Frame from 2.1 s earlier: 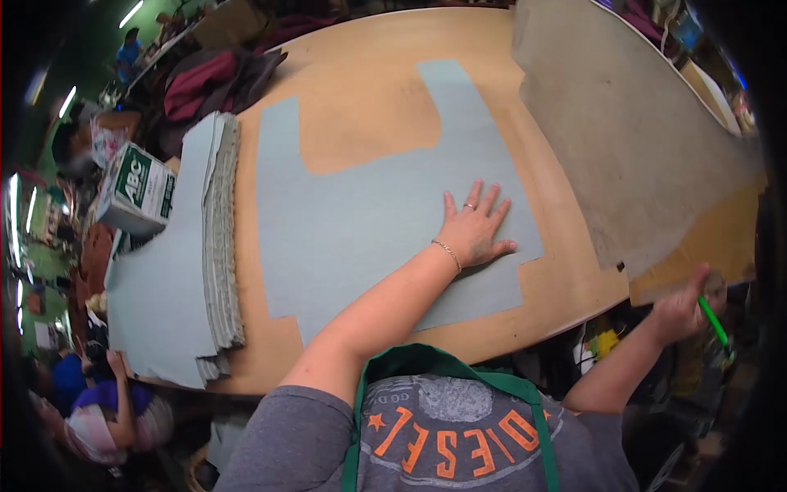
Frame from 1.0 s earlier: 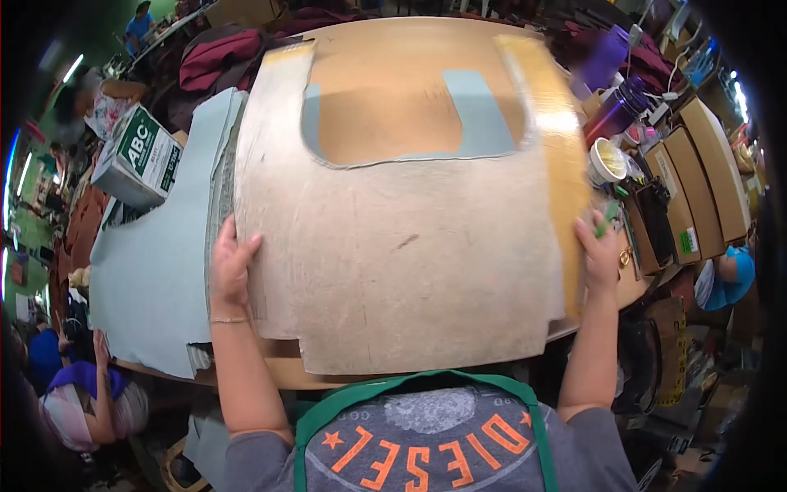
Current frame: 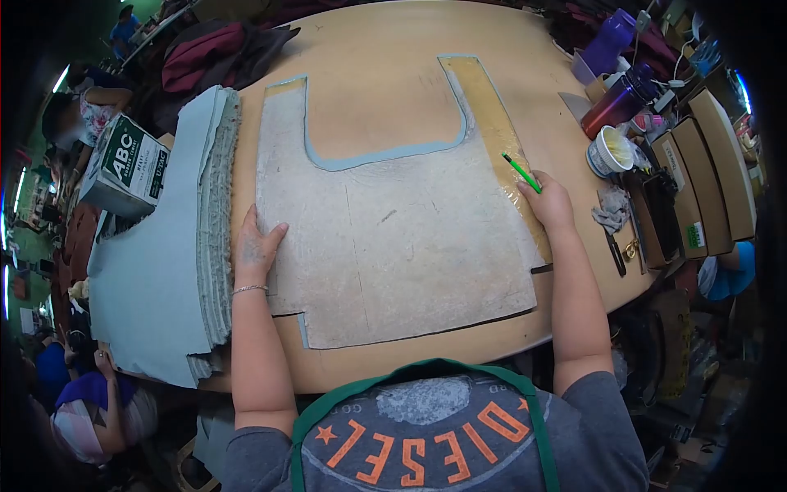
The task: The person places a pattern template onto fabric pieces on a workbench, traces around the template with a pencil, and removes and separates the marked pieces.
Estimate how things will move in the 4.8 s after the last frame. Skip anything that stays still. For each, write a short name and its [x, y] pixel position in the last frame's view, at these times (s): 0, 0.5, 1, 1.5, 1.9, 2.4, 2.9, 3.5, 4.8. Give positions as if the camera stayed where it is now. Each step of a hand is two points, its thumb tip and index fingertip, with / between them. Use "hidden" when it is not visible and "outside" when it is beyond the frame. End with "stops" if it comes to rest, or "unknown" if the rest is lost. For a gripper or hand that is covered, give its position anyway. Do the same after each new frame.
left hand: [285, 227]/[258, 204] [286, 225]/[257, 206] [294, 234]/[256, 203] stops
right hand: [522, 184]/[534, 175] [517, 184]/[530, 177] [515, 200]/[531, 170] [519, 195]/[531, 165] [519, 193]/[531, 167] [520, 193]/[531, 169] [518, 202]/[534, 184] stops

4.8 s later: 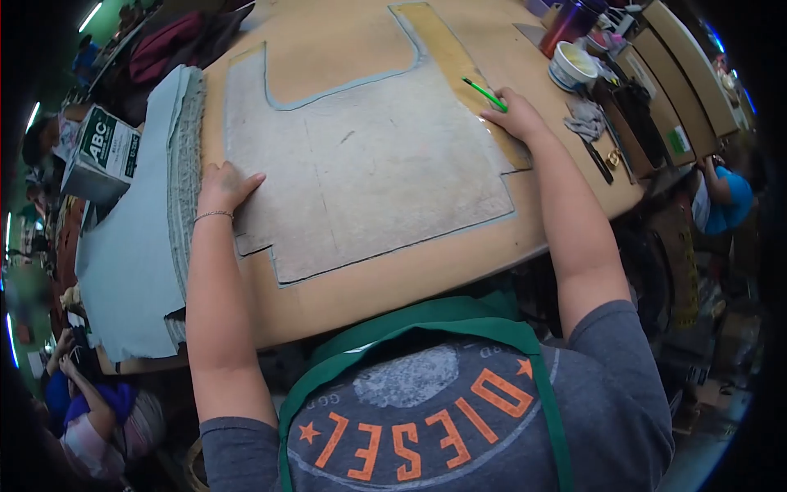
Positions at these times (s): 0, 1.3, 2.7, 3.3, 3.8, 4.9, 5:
green pencil: [484, 95] [536, 154] [537, 166] [495, 240] [334, 253] [444, 215] [375, 239]
left hand: [262, 178]/[230, 170] [496, 214]/[496, 162] unknown
right hand: [481, 113]/[496, 96] [511, 159]/[514, 161] [509, 168]/[513, 170] [453, 243]/[456, 233] [302, 279]/[313, 269] [402, 237]/[408, 231] [341, 268]/[347, 260]

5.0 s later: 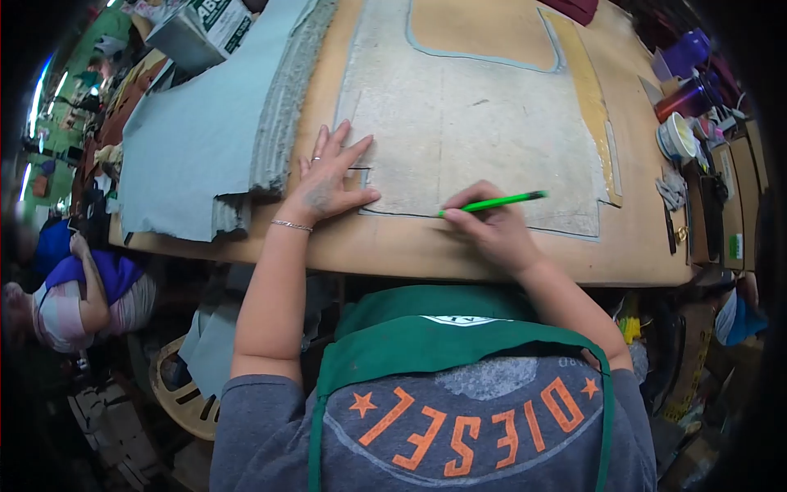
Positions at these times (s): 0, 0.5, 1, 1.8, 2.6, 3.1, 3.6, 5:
green pencil: [492, 203] [413, 196] [613, 229] [392, 124] [376, 151] [367, 151] [372, 140] [593, 154]
right hand: [447, 217]/[454, 212] [373, 210]/[383, 204] [585, 228]/[589, 227] [363, 149]/[375, 148] [355, 173]/[366, 170] [347, 189]/[357, 181] [351, 175]/[364, 168] [603, 143]/[585, 150]

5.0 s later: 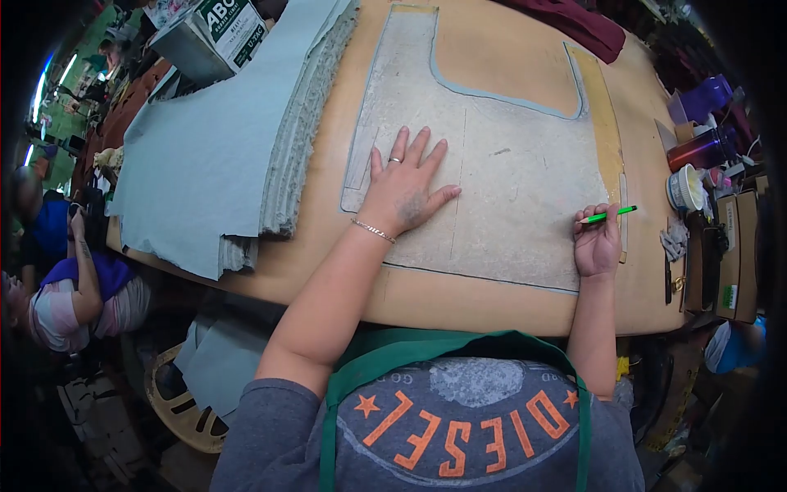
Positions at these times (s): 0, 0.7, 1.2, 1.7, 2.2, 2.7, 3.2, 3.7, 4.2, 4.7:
green pencil: [606, 215] [606, 215] [423, 115] [334, 148] [368, 78] outside [349, 86] [336, 145] [385, 31] outside
left hand: [455, 191]/[439, 144] [455, 191]/[437, 144] [452, 162]/[439, 124] [462, 175]/[439, 118] [453, 163]/[435, 120] [458, 167]/[438, 119] [452, 166]/[436, 130] [451, 156]/[436, 118] stops
right hand: [617, 205]/[599, 211] [618, 206]/[598, 212] [390, 145]/[398, 138] [330, 189]/[342, 174] [361, 105]/[367, 95] [382, 7]/[387, 3] [334, 115]/[341, 109] [325, 181]/[336, 172] [371, 56]/[378, 52] outside

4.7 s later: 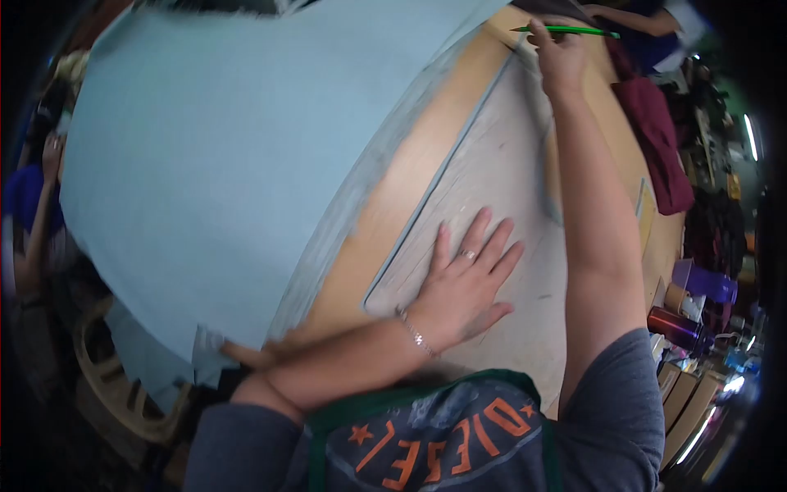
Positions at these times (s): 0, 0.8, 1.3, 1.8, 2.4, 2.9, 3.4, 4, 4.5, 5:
green pencil: [566, 31] [404, 239] [559, 35] [627, 189] [619, 210] [581, 43] [591, 53] [586, 42] [610, 87] [578, 132]
left hand: [510, 307]/[520, 248] [512, 295]/[516, 239] [509, 309]/[522, 249] [513, 307]/[515, 250] [568, 103]/[559, 73] [567, 98]/[562, 70] [559, 92]/[559, 71] stops
right hand: [529, 23]/[536, 24] [373, 280]/[385, 263] [527, 34]/[534, 36] [611, 170]/[606, 175] [610, 191]/[606, 195] [561, 32]/[559, 35] [567, 48]/[567, 50] [564, 42]/[566, 46] [590, 75]/[590, 77] [563, 129]/[570, 119]

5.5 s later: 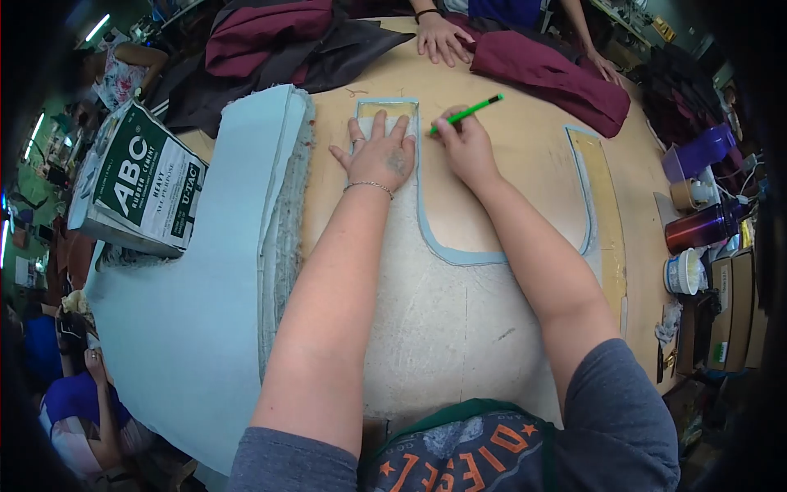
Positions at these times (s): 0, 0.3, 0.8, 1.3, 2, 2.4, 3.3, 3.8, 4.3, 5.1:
green pencil: [466, 113] [450, 90] [457, 266] [481, 127] [458, 249] [586, 249] [451, 221] [612, 247] [603, 164] [608, 182]
right hand: [436, 119]/[439, 118] [427, 98]/[431, 98] [439, 261]/[440, 253] [449, 136]/[450, 137] [434, 242]/[438, 233] [557, 255]/[555, 254] [447, 252]/[450, 241] [591, 255]/[589, 255] [591, 180]/[591, 180] [588, 184]/[585, 184]

